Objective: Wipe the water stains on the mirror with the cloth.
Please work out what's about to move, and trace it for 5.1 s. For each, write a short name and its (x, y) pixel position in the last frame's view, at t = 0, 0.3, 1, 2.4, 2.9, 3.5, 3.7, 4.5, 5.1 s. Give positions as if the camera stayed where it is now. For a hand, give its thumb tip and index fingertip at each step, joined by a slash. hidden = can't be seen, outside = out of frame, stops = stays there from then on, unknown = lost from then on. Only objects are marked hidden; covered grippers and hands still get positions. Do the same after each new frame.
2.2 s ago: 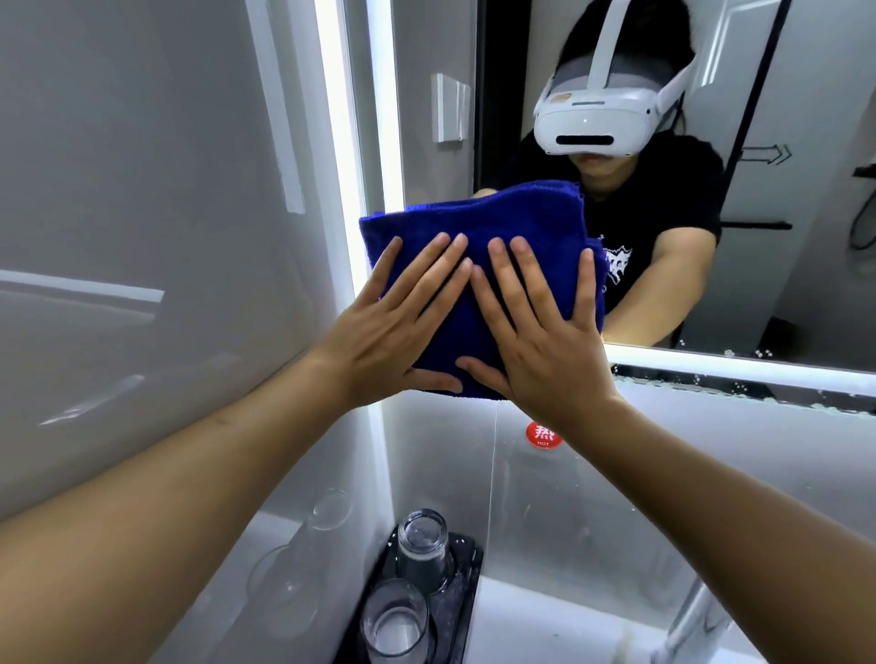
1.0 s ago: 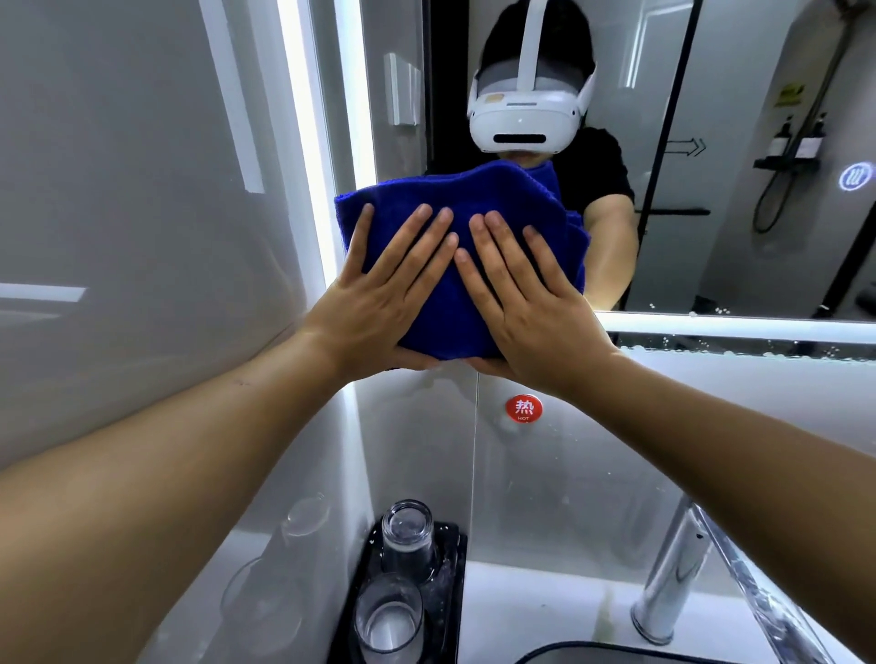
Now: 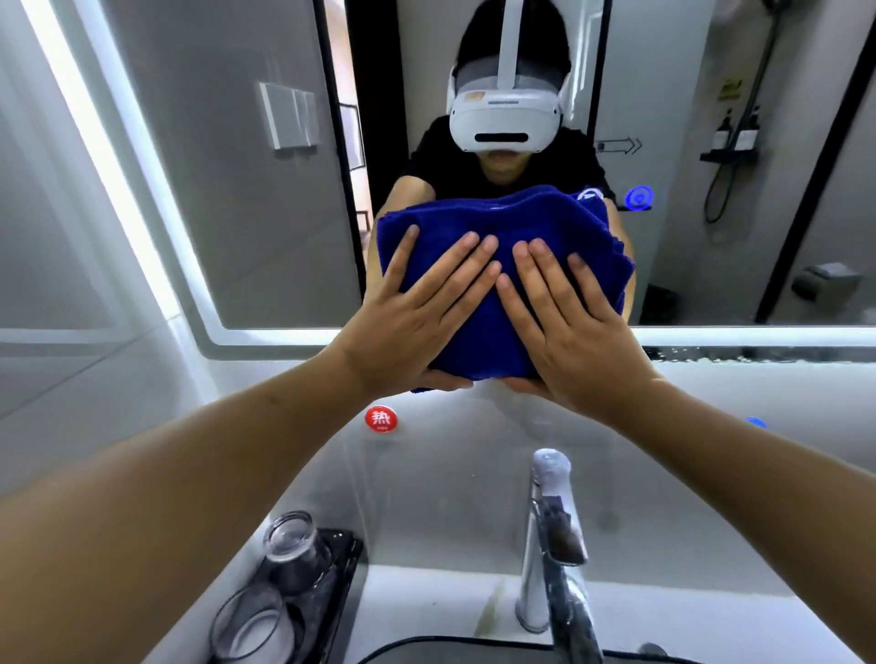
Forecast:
blue folded cloth: (501, 288) (601, 287) (849, 284) outside outside outside outside outside outside
left hand: (485, 355)/(493, 259) (580, 356)/(595, 258) (805, 359)/(848, 249) outside outside outside outside outside outside
right hand: (490, 347)/(507, 260) (583, 347)/(609, 258) (810, 349)/(868, 252) outside outside outside outside outside outside

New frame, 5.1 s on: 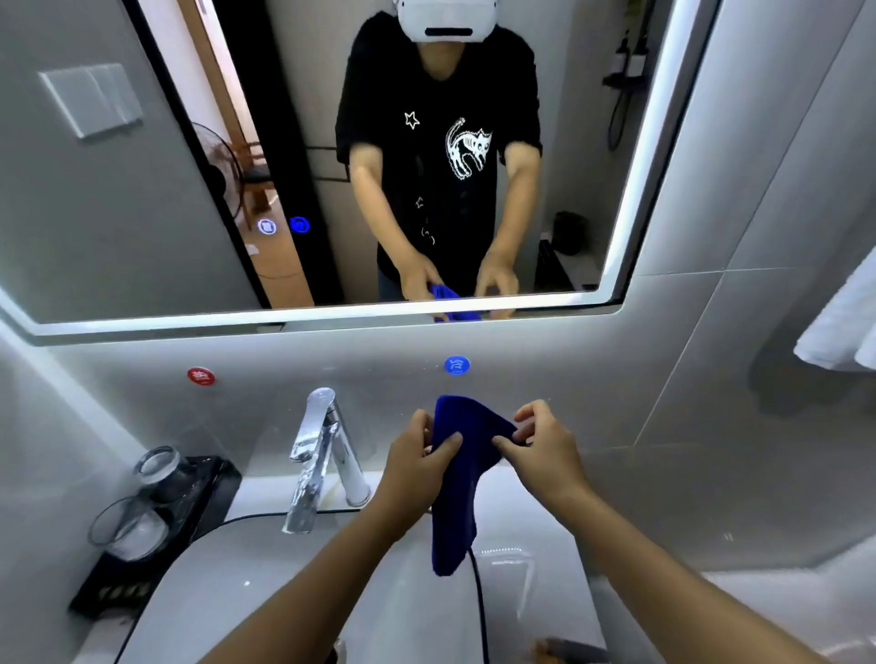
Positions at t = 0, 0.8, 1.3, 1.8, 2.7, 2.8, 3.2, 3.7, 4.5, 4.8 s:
blue folded cloth: (461, 472) (409, 511) (394, 447) (394, 238) outside outside outside outside outside outside
left hand: (457, 433)/(448, 438) (396, 427)/(372, 380) (346, 405)/(348, 396) (337, 136)/(348, 132) outside outside unknown
right hand: (496, 434)/(510, 425) (433, 462)/(400, 455) (408, 397)/(385, 383) (443, 148)/(431, 141) outside outside unknown

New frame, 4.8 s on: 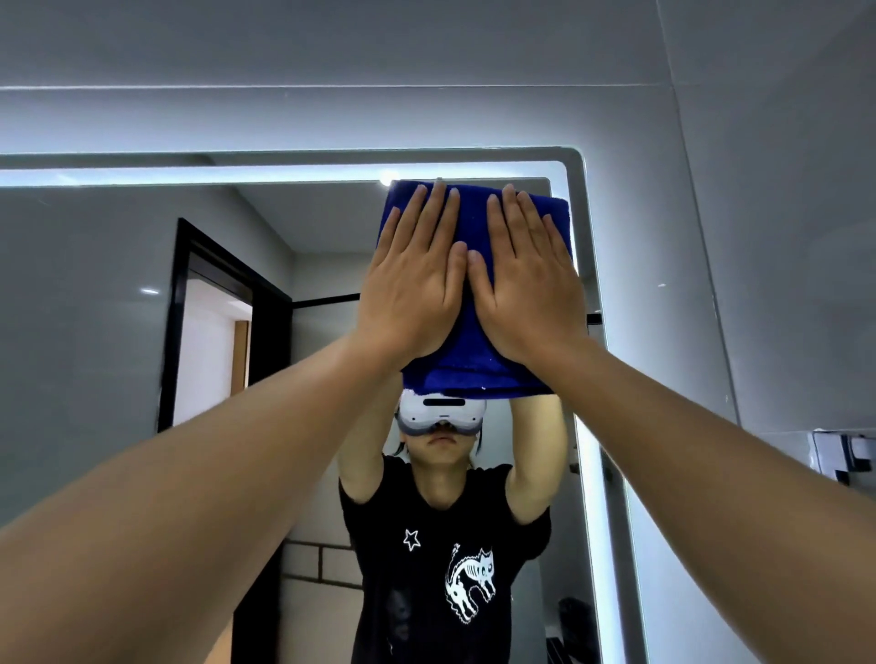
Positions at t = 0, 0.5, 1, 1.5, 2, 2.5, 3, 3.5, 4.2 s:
blue folded cloth: (474, 289) (493, 251) (500, 286) (494, 251) (478, 250) (388, 254) (277, 257) (139, 263) outside
left hand: (458, 243)/(446, 186) (477, 208)/(461, 152) (486, 244)/(468, 182) (479, 204)/(460, 144) (454, 202)/(436, 143) (356, 206)/(338, 148) (240, 210)/(220, 150) (93, 217)/(70, 155) outside
right hand: (477, 249)/(499, 192) (498, 213)/(514, 156) (507, 247)/(523, 188) (498, 209)/(513, 150) (476, 206)/(491, 149) (378, 209)/(397, 151) (260, 214)/(281, 153) (108, 221)/(137, 159) outside

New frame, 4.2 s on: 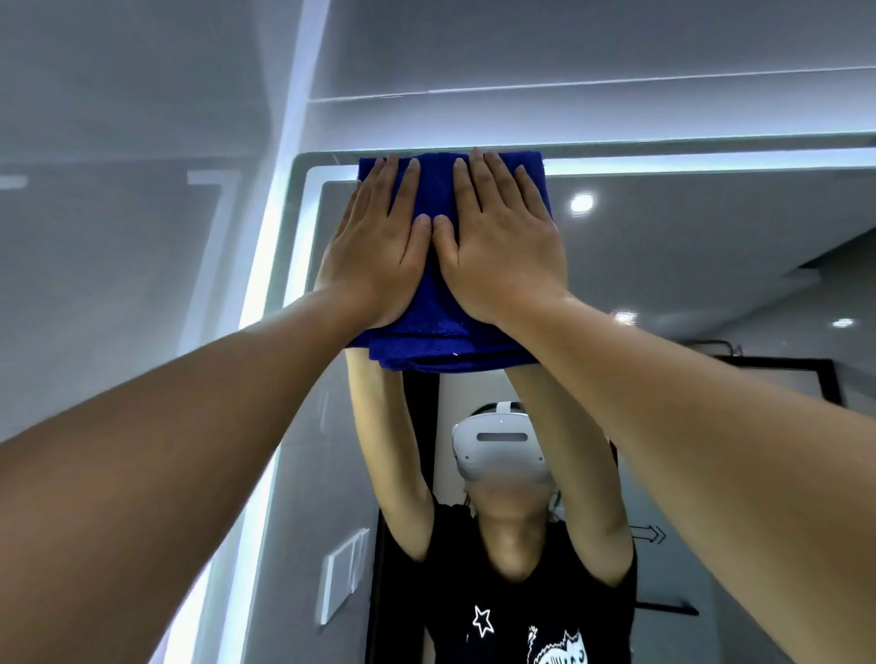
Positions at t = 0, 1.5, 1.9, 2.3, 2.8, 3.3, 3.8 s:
blue folded cloth: (448, 260) (346, 370) (346, 380) (393, 385) (549, 402) (761, 399) outside
left hand: (419, 212)/(405, 155) (310, 327)/(304, 265) (311, 337)/(307, 274) (364, 340)/(356, 277) (523, 355)/(507, 284) (747, 348)/(709, 273) outside
right hand: (444, 211)/(467, 151) (334, 326)/(372, 266) (335, 338)/(373, 277) (390, 340)/(424, 278) (554, 357)/(581, 285) (771, 352)/(787, 275) outside

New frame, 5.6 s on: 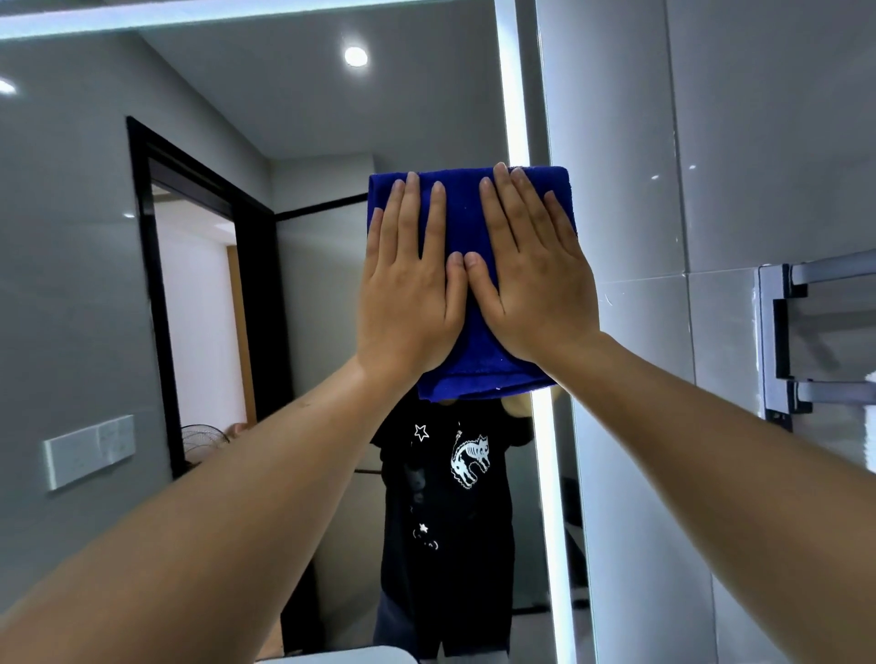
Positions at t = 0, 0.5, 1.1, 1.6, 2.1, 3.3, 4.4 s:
blue folded cloth: (472, 282) (474, 326) (476, 368) (456, 376) (355, 380) outside outside
left hand: (450, 248)/(429, 181) (453, 295)/(433, 229) (455, 340)/(433, 275) (435, 347)/(413, 284) (333, 352)/(309, 288) outside outside
right hand: (476, 246)/(495, 176) (481, 290)/(500, 221) (482, 332)/(501, 265) (459, 343)/(481, 276) (356, 349)/(379, 282) outside outside

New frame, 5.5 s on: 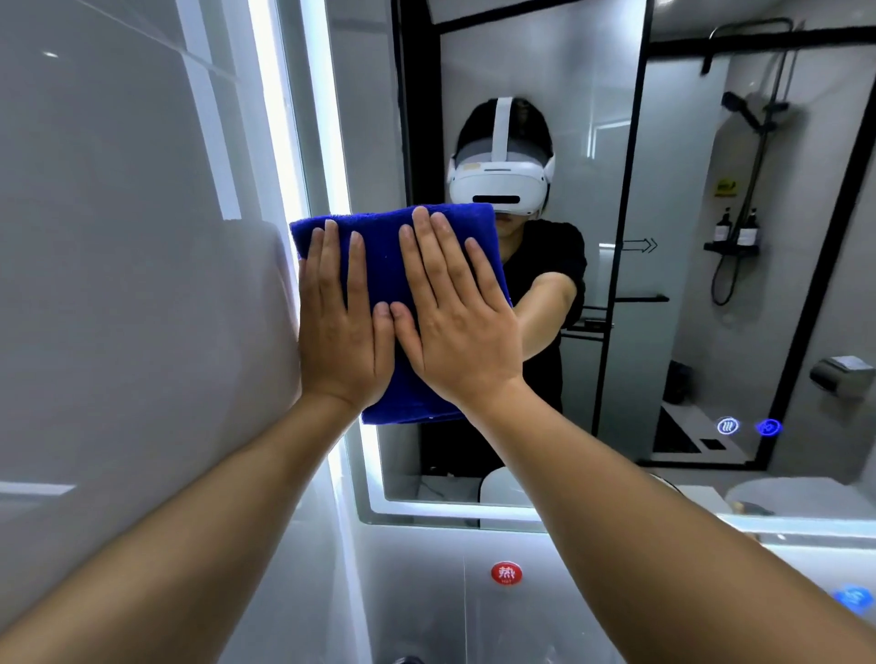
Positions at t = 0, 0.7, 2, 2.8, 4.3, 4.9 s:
blue folded cloth: (401, 312) (492, 320) outside outside outside outside
left hand: (375, 295)/(347, 232) (466, 306)/(444, 243) outside outside outside outside
right hand: (403, 291)/(420, 220) (497, 300)/(518, 228) outside outside outside outside

